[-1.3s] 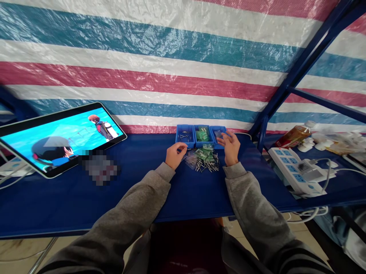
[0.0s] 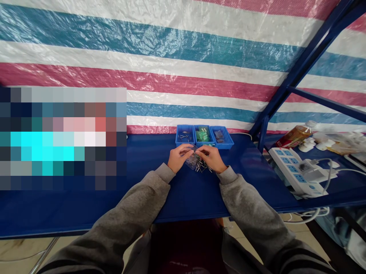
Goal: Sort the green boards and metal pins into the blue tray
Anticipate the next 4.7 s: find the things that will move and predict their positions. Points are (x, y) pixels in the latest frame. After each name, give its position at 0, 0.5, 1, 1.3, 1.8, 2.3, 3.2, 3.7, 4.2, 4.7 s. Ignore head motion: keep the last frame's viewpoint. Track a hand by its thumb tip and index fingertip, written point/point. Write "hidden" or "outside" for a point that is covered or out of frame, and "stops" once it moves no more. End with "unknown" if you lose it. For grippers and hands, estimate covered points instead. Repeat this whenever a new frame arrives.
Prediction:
small clear plastic bag: (193, 153) (193, 152) (192, 148) (193, 153) (193, 153) (195, 152) (195, 150) (193, 152) (198, 146) (218, 136)
left hand: (194, 151)/(193, 148) (194, 151)/(192, 148) (193, 150)/(190, 141) (193, 150)/(192, 150) (192, 148)/(190, 149) (194, 151)/(192, 150) (193, 149)/(191, 144) (191, 148)/(190, 144) (192, 147)/(192, 148) (186, 150)/(187, 150)
right hand: (195, 151)/(196, 154) (195, 151)/(196, 155) (195, 155)/(192, 148) (196, 150)/(196, 152) (197, 152)/(192, 148) (198, 149)/(197, 151) (202, 147)/(195, 141) (195, 156)/(191, 150) (202, 144)/(202, 148) (211, 142)/(211, 141)

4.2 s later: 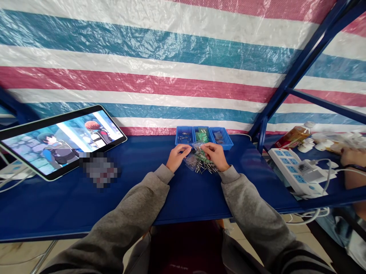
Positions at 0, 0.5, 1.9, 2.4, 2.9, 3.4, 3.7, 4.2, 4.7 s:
small clear plastic bag: (198, 148) (218, 137) stops
right hand: (202, 146)/(202, 149) (211, 143)/(211, 142) (201, 163)/(204, 166) (202, 149)/(203, 153) (198, 148)/(198, 150) (197, 150)/(196, 149) (198, 149)/(197, 151) stops

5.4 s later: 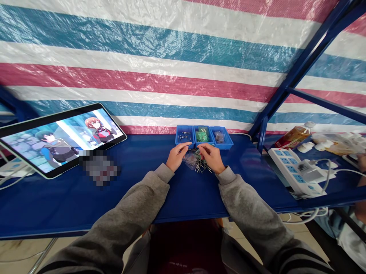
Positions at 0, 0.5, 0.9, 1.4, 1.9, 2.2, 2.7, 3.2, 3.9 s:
small bunch of metal pins: (188, 148) (189, 151) (194, 150) (194, 153) (193, 148) (193, 150) (194, 150) (184, 131) hidden
left hand: (190, 146)/(192, 145) (190, 148)/(189, 147) (193, 151)/(192, 148) (194, 154)/(195, 154) (193, 150)/(194, 149) (192, 149)/(194, 148) (193, 150)/(192, 153) (184, 128)/(184, 133) (192, 162)/(194, 160)
right hand: (199, 148)/(197, 148) (192, 155)/(193, 156) (197, 149)/(198, 152) (199, 146)/(197, 147) (200, 146)/(198, 147) (198, 149)/(196, 149) (198, 149)/(198, 154) (201, 145)/(201, 153) (201, 151)/(200, 153)

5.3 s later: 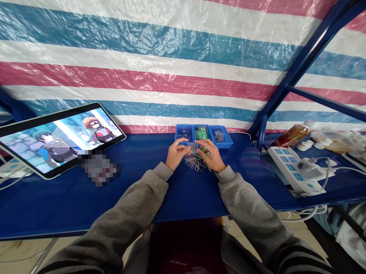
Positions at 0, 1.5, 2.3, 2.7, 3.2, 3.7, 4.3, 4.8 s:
small clear plastic bag: (193, 148) (194, 148) (194, 152) (192, 151) (195, 151) (192, 151) (218, 135) (218, 135)
left hand: (192, 147)/(190, 142) (193, 148)/(189, 144) (194, 150)/(192, 150) (193, 148)/(193, 143) (195, 152)/(194, 147) (192, 147)/(191, 147) (188, 145)/(189, 150) (195, 158)/(196, 158)
right hand: (198, 149)/(194, 144) (198, 150)/(192, 144) (196, 149)/(195, 150) (196, 151)/(193, 149) (197, 149)/(196, 151) (197, 151)/(193, 149) (219, 135)/(221, 132) (200, 158)/(198, 157)

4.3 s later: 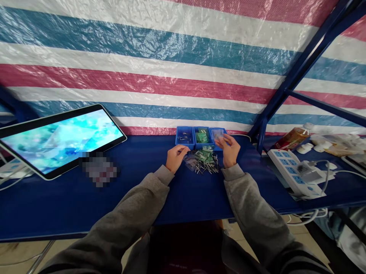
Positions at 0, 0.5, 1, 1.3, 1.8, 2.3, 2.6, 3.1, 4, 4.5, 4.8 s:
left hand: (189, 147)/(190, 152) (195, 160)/(196, 160) (198, 167)/(197, 168) (198, 163)/(197, 164) (192, 151)/(192, 153) (191, 150)/(191, 152) (189, 148)/(190, 152) (191, 149)/(192, 149) (193, 151)/(191, 149) (193, 151)/(191, 152) (192, 151)/(191, 155)
right hand: (219, 137)/(221, 134) (201, 160)/(199, 159) (199, 154)/(201, 157) (198, 152)/(199, 155) (198, 151)/(198, 152) (198, 149)/(199, 155) (198, 150)/(198, 153) (199, 148)/(199, 153) (194, 155)/(194, 156) (199, 149)/(200, 155) (198, 150)/(197, 152)

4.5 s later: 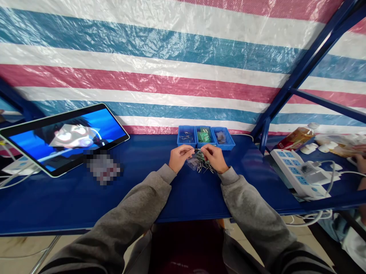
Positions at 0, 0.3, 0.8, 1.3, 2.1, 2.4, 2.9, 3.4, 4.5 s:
small bunch of metal pins: (197, 151) (196, 150) (195, 150) (197, 149) (189, 137) hidden hidden hidden hidden
left hand: (195, 150)/(193, 151) (194, 150)/(193, 154) (194, 149)/(194, 150) (195, 151)/(196, 152) (191, 138)/(193, 134) (190, 154)/(192, 155) (193, 158)/(195, 159) (193, 157)/(195, 157) (191, 150)/(192, 151)
right hand: (201, 148)/(202, 154) (200, 149)/(199, 151) (197, 150)/(197, 156) (203, 146)/(200, 150) (203, 146)/(202, 151) (201, 158)/(200, 156) (199, 161)/(201, 158) (198, 156)/(202, 156) (198, 151)/(201, 150)

